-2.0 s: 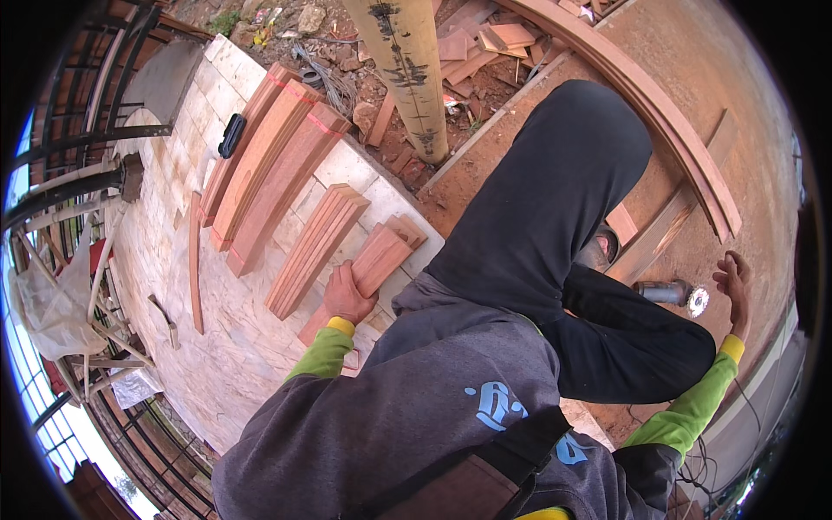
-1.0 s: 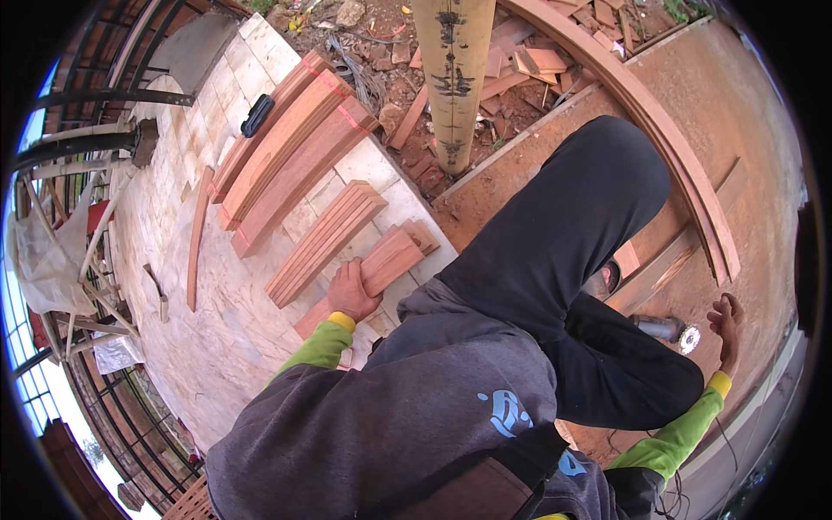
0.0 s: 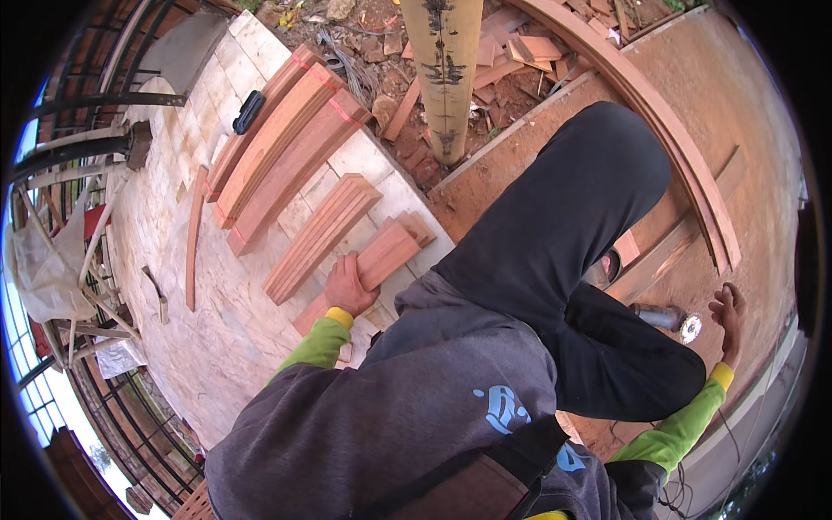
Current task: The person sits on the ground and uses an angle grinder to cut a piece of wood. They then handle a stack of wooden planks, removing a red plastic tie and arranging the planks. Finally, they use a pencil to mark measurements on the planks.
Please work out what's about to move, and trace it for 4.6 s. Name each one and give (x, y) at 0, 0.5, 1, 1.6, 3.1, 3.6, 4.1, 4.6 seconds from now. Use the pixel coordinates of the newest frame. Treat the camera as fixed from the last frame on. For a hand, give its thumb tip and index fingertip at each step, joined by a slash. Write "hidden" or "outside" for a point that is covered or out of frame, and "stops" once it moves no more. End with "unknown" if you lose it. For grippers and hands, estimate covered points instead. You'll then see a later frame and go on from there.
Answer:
short reddish wooden plank: (367, 270) (363, 261) (352, 252) (355, 253) (368, 267) stops
left hand: (376, 283)/(357, 252) (373, 290)/(353, 256) (363, 284)/(347, 248) (361, 287)/(351, 247) (374, 286)/(362, 250) (379, 277)/(363, 251) (387, 277)/(362, 247) (390, 273)/(363, 244)

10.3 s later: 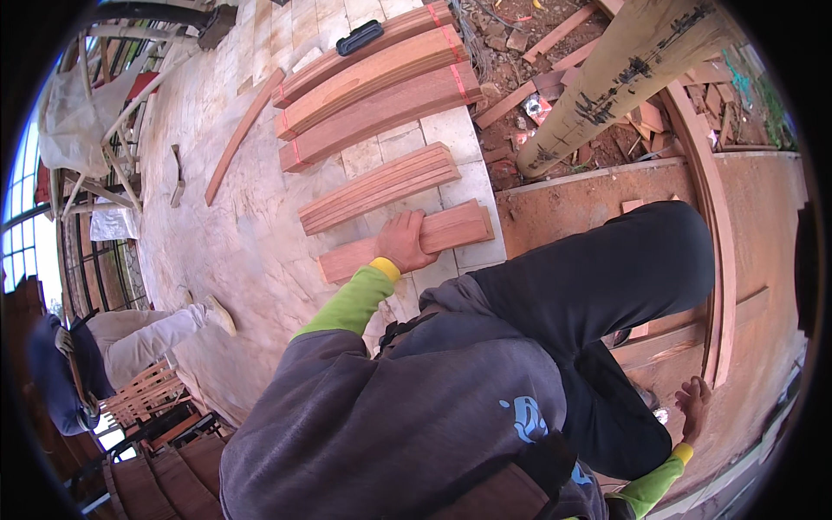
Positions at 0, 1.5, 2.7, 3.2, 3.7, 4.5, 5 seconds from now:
curved tapered wooden plank: hidden (160, 226) (378, 11) hidden (683, 311) (670, 301) (670, 301)
left hand: (436, 251)/(423, 214) (374, 226)/(401, 222) (553, 59)/outside unknown
right hand: (696, 379)/(694, 377) (696, 378)/(695, 374) (731, 366)/(739, 357) (745, 443)/(745, 421) (683, 403)/(677, 394) (625, 398)/(617, 404) (629, 405)/(624, 389)

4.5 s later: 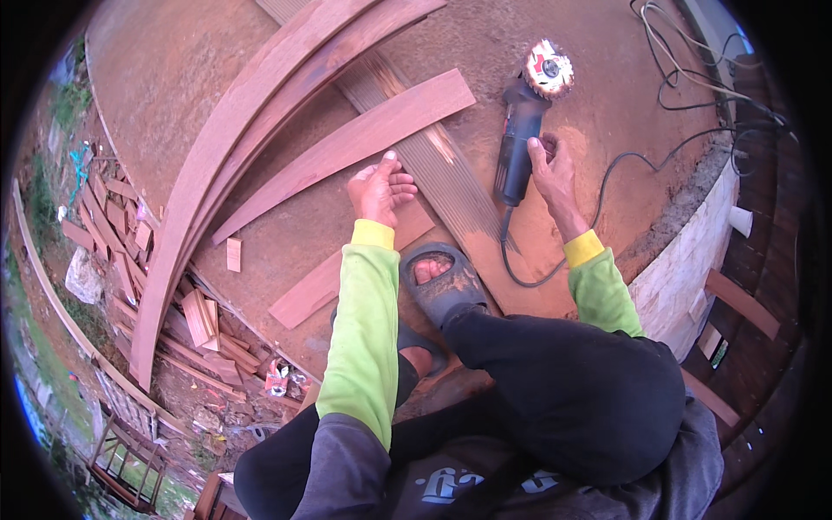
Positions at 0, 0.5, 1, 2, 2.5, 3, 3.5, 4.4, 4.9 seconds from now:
curved tapered wooden plank: (351, 143) (351, 143) (351, 143) (351, 143) (351, 143) (338, 153) (341, 164) (348, 162) (349, 161)
blue corded angle grinder: (525, 125) (527, 111) (543, 135) (580, 169) (541, 171) (530, 164) (523, 167) (518, 166) (515, 165)
left hand: (392, 150)/(396, 165) (521, 178)/(496, 152) (537, 200)/(525, 168) (586, 244)/(568, 199) (507, 216)/(472, 173) (377, 159)/(352, 121) (380, 168)/(357, 130) stops
right hand: (530, 140)/(542, 136) (538, 121)/(517, 138) (570, 126)/(527, 119) (616, 139)/(568, 145) (529, 166)/(534, 161) (515, 174)/(529, 164) (514, 181)/(533, 151) stops

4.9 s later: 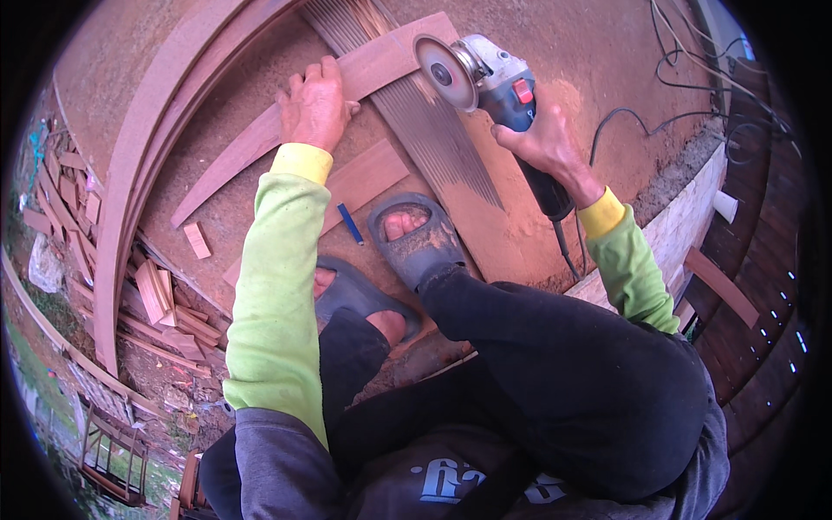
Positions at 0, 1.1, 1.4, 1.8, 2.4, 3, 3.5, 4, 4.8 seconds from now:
blue corded angle grinder: (510, 108) (505, 107) (505, 107) (502, 104) (499, 100) (497, 97) stops
right hand: (499, 125)/(525, 96) (497, 126)/(521, 96) (496, 125)/(521, 96) (493, 122)/(515, 88) (495, 119)/(513, 87) (493, 117)/(514, 89) (492, 116)/(512, 87) stops

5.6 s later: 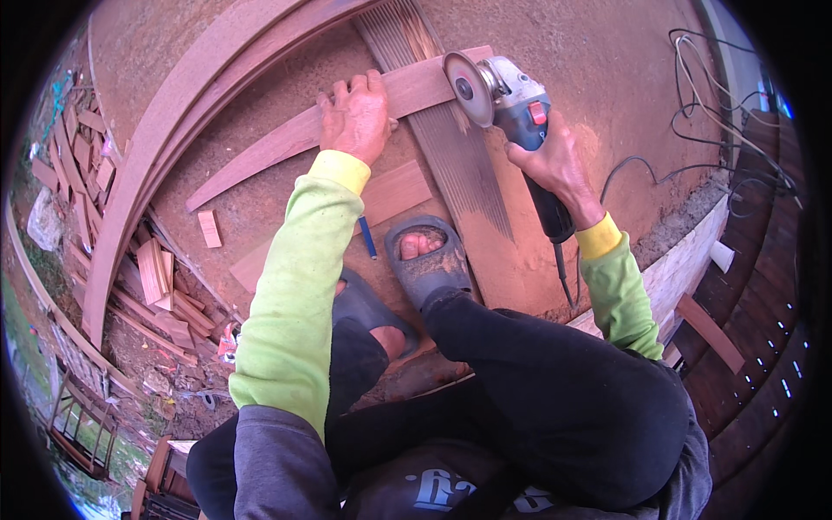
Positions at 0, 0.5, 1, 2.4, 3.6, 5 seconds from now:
blue corded angle grinder: (524, 126) (523, 124) (522, 123) (520, 112) (516, 108) (573, 129)
right hand: (513, 144)/(539, 123) (513, 144)/(539, 126) (513, 143)/(539, 124) (511, 130)/(537, 112) (505, 127)/(533, 105) (603, 126)/(569, 115)

